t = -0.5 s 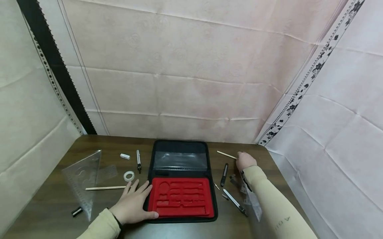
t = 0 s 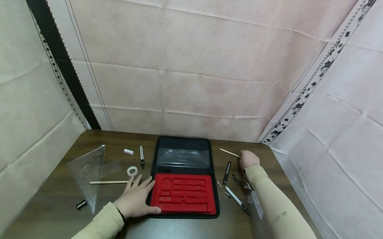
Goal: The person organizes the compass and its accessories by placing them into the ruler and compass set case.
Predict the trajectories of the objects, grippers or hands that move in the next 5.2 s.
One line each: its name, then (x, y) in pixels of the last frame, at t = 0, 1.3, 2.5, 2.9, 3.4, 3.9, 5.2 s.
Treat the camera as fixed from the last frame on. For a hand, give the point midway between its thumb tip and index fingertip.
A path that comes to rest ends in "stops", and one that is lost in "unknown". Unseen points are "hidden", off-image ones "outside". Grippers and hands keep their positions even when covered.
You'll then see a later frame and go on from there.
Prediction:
wooden pencil: (236, 155) (239, 152) (183, 208) (183, 209) (184, 209) (187, 209) (181, 209)
right hand: (241, 158) (243, 158) (189, 210) (190, 212) (193, 212) (203, 211) (196, 210)

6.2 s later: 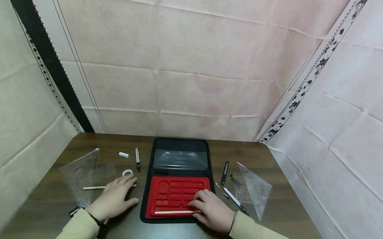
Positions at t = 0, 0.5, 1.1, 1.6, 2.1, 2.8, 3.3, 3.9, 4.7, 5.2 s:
wooden pencil: (104, 187) (112, 186) (112, 187) (124, 176) (158, 195) (177, 210) stops
left hand: (137, 189) (110, 187) (108, 189) (120, 180) (154, 197) (174, 211) (166, 212) (172, 210) (164, 210) (152, 207)
right hand: (189, 211) (193, 203) (194, 203) (193, 196) (194, 195) (202, 196) (202, 196) (202, 195) (202, 195) (197, 197)

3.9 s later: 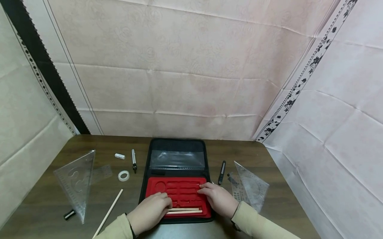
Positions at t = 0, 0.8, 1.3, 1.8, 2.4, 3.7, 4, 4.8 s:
wooden pencil: (108, 213) (108, 213) (108, 213) (108, 213) (108, 213) (107, 212) (110, 213) (152, 202)
left hand: (168, 211) (161, 211) (149, 209) (149, 209) (150, 208) (108, 216) (108, 216) (148, 205)
right hand: (199, 195) (199, 195) (193, 197) (190, 200) (190, 199) (195, 190) unknown

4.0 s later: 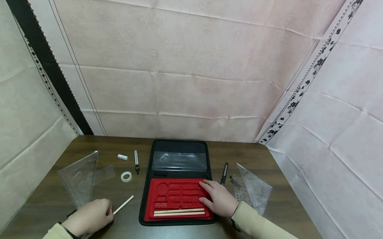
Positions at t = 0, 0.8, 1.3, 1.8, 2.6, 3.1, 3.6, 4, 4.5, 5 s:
wooden pencil: (114, 213) (157, 202) (179, 207) (183, 208) (184, 210) (186, 210) (185, 209) (182, 208) (180, 212) (177, 212)
left hand: (110, 217) (150, 206) (171, 209) (174, 210) (150, 209) (156, 211) stops

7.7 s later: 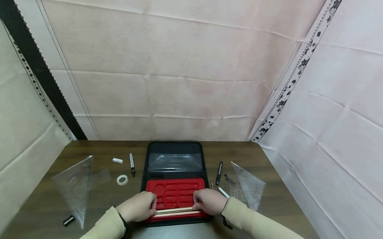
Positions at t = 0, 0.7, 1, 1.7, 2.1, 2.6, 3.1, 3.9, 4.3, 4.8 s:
black and silver utility knife: (219, 173) (219, 173) (219, 173) (219, 173) (219, 173) (219, 173) (219, 173) (219, 172) (219, 171) (201, 164)
left hand: (153, 211) (151, 211) (153, 210) (155, 209) (156, 209) (152, 207) (153, 207) (154, 195) stops
right hand: (193, 207) (194, 208) (195, 205) (194, 204) (191, 204) (196, 202) (195, 202) (219, 174) (221, 175) (207, 171)

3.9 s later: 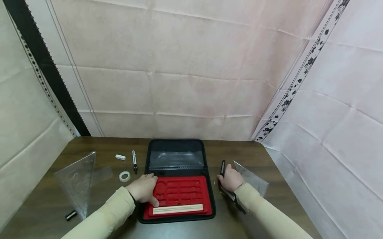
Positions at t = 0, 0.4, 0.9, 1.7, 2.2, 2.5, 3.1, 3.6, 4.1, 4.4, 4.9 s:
black and silver utility knife: (222, 171) (222, 170) (204, 162) (183, 182) stops
small black compass accessory: (228, 174) (228, 174) (228, 174) (228, 174) (228, 174) (228, 174) (228, 174) hidden hidden hidden (201, 187)
left hand: (156, 192) (156, 192) (156, 192) (155, 192) (156, 191) (159, 186) (158, 184) (158, 184) (157, 185) stops
right hand: (222, 173) (224, 174) (210, 170) (190, 184) (190, 184) (189, 185) (192, 186) (223, 170) (226, 172) (227, 169) (201, 187)

